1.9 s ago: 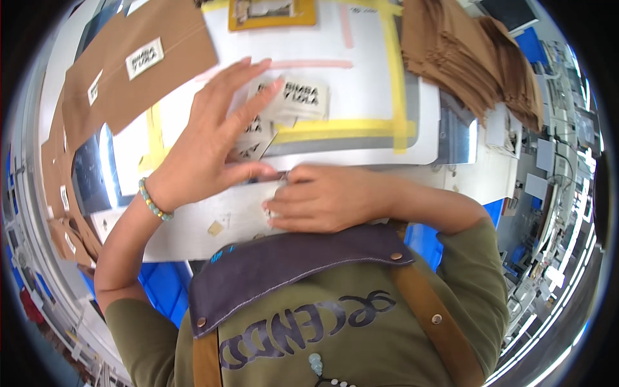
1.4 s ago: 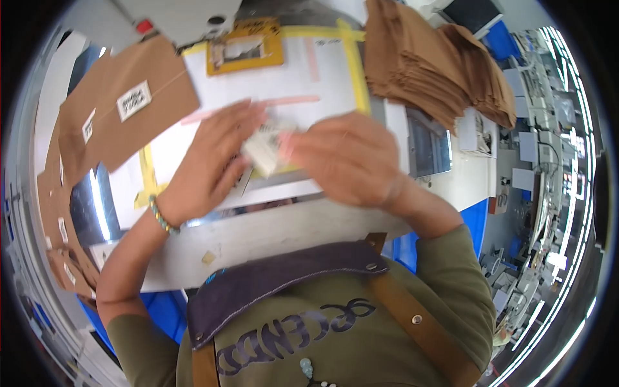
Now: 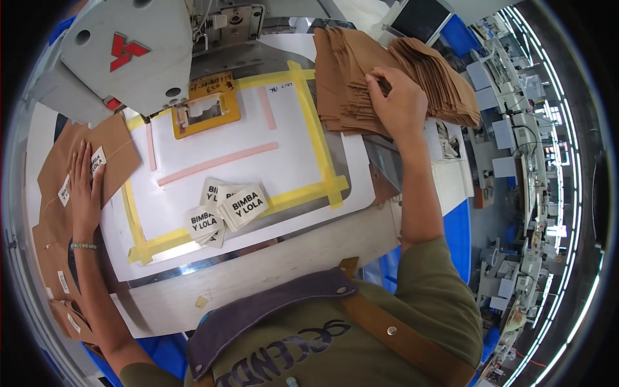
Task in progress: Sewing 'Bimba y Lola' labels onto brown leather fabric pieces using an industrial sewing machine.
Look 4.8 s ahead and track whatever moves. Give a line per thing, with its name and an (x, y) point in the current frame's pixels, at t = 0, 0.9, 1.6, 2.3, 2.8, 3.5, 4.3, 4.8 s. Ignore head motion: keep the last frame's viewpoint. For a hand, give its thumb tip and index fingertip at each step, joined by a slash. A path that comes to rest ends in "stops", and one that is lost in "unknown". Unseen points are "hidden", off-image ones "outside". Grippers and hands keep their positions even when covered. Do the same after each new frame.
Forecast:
brown leather piece: (350, 70) (247, 108) (196, 128) (204, 134) (200, 134) (198, 134) (202, 136) (203, 139)
left hand: (98, 167)/(87, 145) (211, 166)/(217, 135) (163, 194)/(173, 155) (154, 193)/(157, 158) (155, 198)/(167, 169) (153, 195)/(162, 161) (159, 196)/(166, 168) (153, 194)/(160, 170)
right hand: (369, 78)/(376, 73) (231, 164)/(230, 160) (267, 154)/(255, 121) (279, 160)/(264, 119) (281, 160)/(266, 130) (279, 165)/(262, 132) (275, 169)/(264, 138) (262, 216)/(242, 189)

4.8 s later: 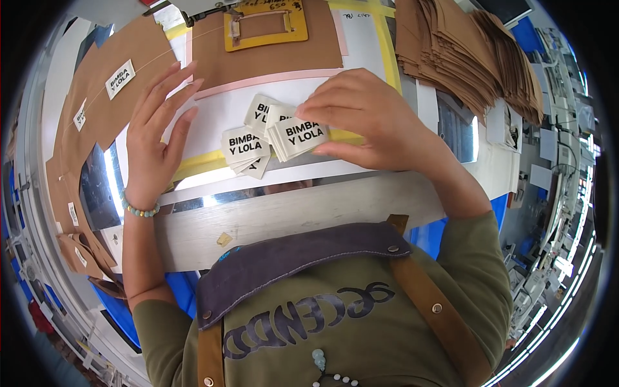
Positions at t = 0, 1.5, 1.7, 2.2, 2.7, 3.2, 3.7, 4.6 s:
white Bimba y Lola label: (303, 133) (260, 26) (263, 26) (258, 27) (260, 28) (257, 30) (256, 18) (261, 12)
left hand: (186, 110)/(199, 82) (236, 72)/(249, 39) (235, 70)/(243, 38) (233, 65)/(242, 37) (219, 65)/(221, 35) (217, 68)/(220, 38) (195, 72)/(200, 38) (217, 65)/(224, 29)
right hand: (319, 149)/(302, 113) (270, 40)/(267, 25) (288, 51)/(282, 29) (280, 46)/(265, 34) (284, 45)/(257, 38) (278, 45)/(255, 40) (272, 31)/(255, 26) (355, 2)/outside

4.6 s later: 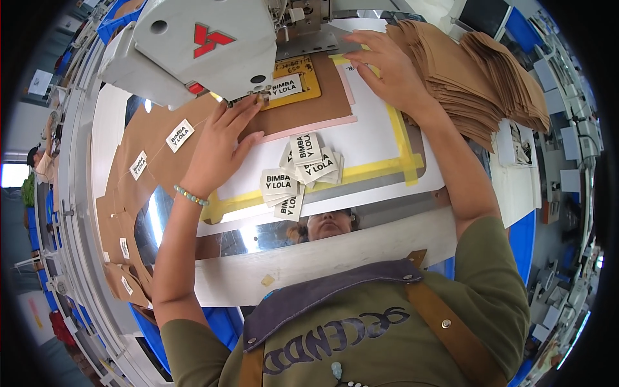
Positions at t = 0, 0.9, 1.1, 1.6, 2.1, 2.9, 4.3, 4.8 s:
white Bimba y Lola label: (284, 87) (266, 105) (264, 105) (265, 98) (181, 146) stops
pile of white labels: (299, 172) (299, 172) (299, 172) (299, 172) (299, 172) (299, 172) (293, 193) (289, 192)
brown leather piece: (292, 108) (292, 108) (292, 108) (292, 108) (292, 108) (289, 120) (186, 142) (186, 143)
left hand: (256, 134)/(258, 104) (266, 132)/(274, 111) (266, 134)/(273, 112) (267, 124)/(270, 101) (226, 126)/(224, 107) (253, 147)/(251, 117) (163, 182)/(168, 158) (279, 164)/(285, 146)
right hand: (358, 65)/(348, 59) (359, 68)/(350, 64) (360, 67)/(351, 63) (358, 70)/(351, 65) (354, 71)/(347, 67) (345, 137)/(340, 119) (329, 187)/(311, 168) (456, 88)/(454, 73)

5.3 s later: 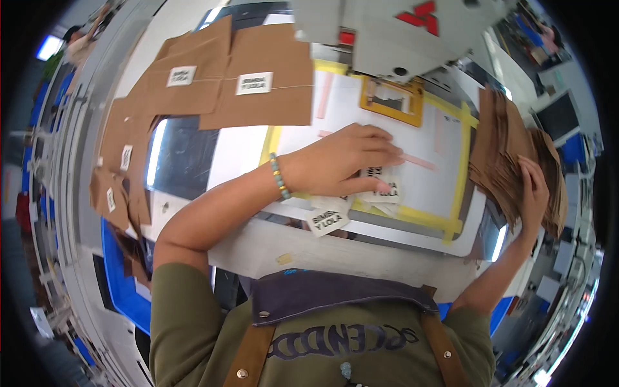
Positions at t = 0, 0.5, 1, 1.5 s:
brown leather piece: (511, 135) (526, 142) (527, 141) (488, 126)
left hand: (383, 192)/(402, 162) (328, 255)/(381, 197) (366, 237)/(393, 184) (366, 163)/(391, 149)
right hand: (520, 167)/(519, 160) (508, 153)/(509, 146) (503, 146)/(508, 140) (430, 149)/(429, 140)

